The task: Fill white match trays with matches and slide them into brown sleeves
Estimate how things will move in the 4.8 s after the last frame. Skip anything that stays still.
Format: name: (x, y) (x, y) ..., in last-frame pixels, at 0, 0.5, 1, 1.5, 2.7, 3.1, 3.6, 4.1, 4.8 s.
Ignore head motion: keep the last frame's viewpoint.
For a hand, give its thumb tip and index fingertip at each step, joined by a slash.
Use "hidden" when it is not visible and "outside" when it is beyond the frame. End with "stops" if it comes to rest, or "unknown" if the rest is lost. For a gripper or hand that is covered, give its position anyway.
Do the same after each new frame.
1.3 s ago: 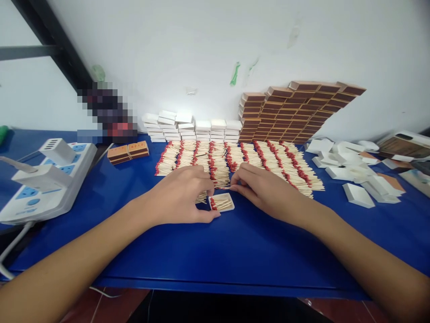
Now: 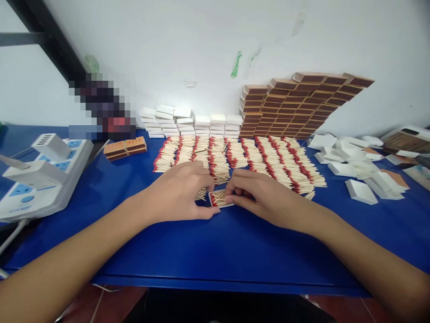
right hand: (227, 196)/(230, 201) (225, 200)/(227, 204) (223, 199)/(221, 202) (221, 199)/(228, 201) (225, 186)/(214, 185) (225, 186)/(229, 189) (225, 196)/(229, 199) (224, 181)/(226, 183) (228, 184)/(231, 186)

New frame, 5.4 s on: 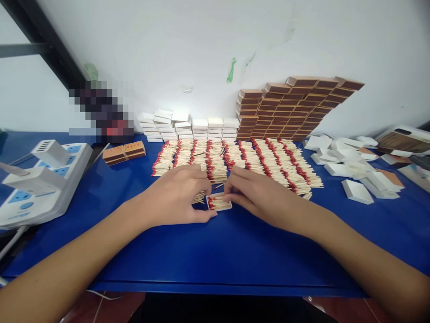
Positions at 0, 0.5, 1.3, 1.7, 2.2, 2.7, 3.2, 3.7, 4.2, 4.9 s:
red-tipped matchstick: hidden hidden (217, 187) (221, 188) (221, 189) (227, 190) hidden hidden hidden hidden
right hand: (226, 194)/(230, 197) (226, 184)/(218, 186) (224, 186)/(223, 189) (228, 184)/(233, 187) (229, 186)/(233, 189) (235, 185)/(238, 187) (236, 187)/(226, 194) (239, 189)/(238, 194) (238, 192)/(241, 194) (227, 192)/(225, 195)

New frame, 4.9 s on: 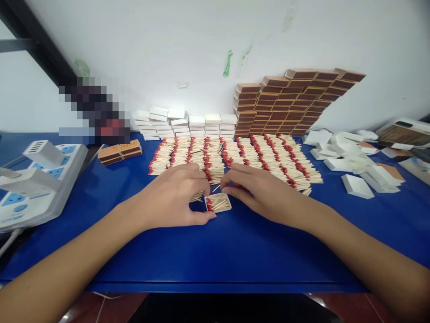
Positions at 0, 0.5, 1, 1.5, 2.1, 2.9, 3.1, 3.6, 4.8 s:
red-tipped matchstick: (216, 188) (215, 188) (219, 188) (216, 188) (215, 197) hidden hidden hidden hidden
red-tipped matchstick: hidden hidden hidden hidden hidden (217, 189) (218, 188) (215, 197) hidden
right hand: (225, 190)/(223, 193) (224, 186)/(226, 188) (231, 183)/(234, 188) (224, 187)/(226, 188) (224, 199)/(227, 200) (225, 186)/(225, 189) (225, 185)/(230, 189) (222, 196)/(226, 197) (217, 196)/(221, 198)

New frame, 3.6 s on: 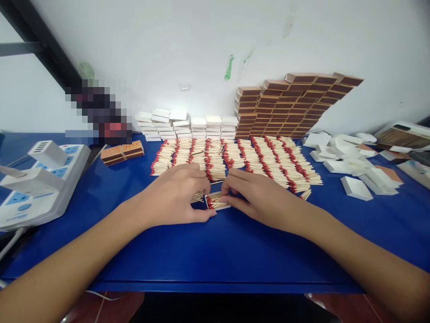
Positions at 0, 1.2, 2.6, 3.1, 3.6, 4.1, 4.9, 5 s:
right hand: (223, 196)/(228, 197) (219, 197)/(223, 199) (225, 182)/(224, 184) (225, 189)/(228, 191) (227, 180)/(222, 180) (224, 182)/(225, 184) (228, 180)/(231, 184) (228, 179)/(230, 183)

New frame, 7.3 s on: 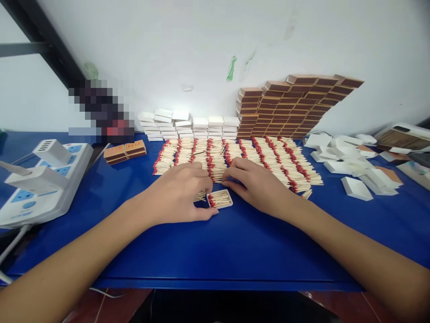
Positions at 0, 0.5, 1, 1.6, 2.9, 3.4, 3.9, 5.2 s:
red-tipped matchstick: hidden (222, 182) (216, 194) hidden hidden hidden hidden hidden
right hand: (226, 181)/(226, 184) (230, 182)/(232, 185) (226, 193)/(223, 196) (223, 192)/(225, 195) (227, 195)/(223, 198) (227, 202)/(222, 205) (231, 204)/(220, 208) (235, 199)/(225, 207)

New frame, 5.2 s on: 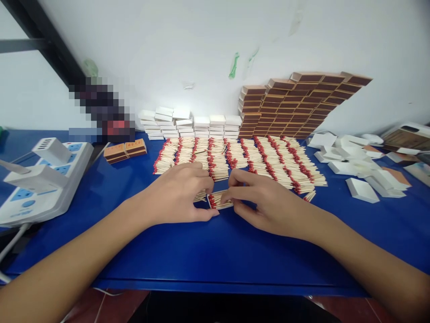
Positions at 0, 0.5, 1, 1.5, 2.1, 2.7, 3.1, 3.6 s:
right hand: (237, 199)/(226, 207) (237, 200)/(226, 207) (235, 197)/(222, 200) (237, 196)/(226, 199) (238, 201)/(223, 202) (234, 202)/(219, 202) (234, 201)/(217, 204) (240, 182)/(231, 175)

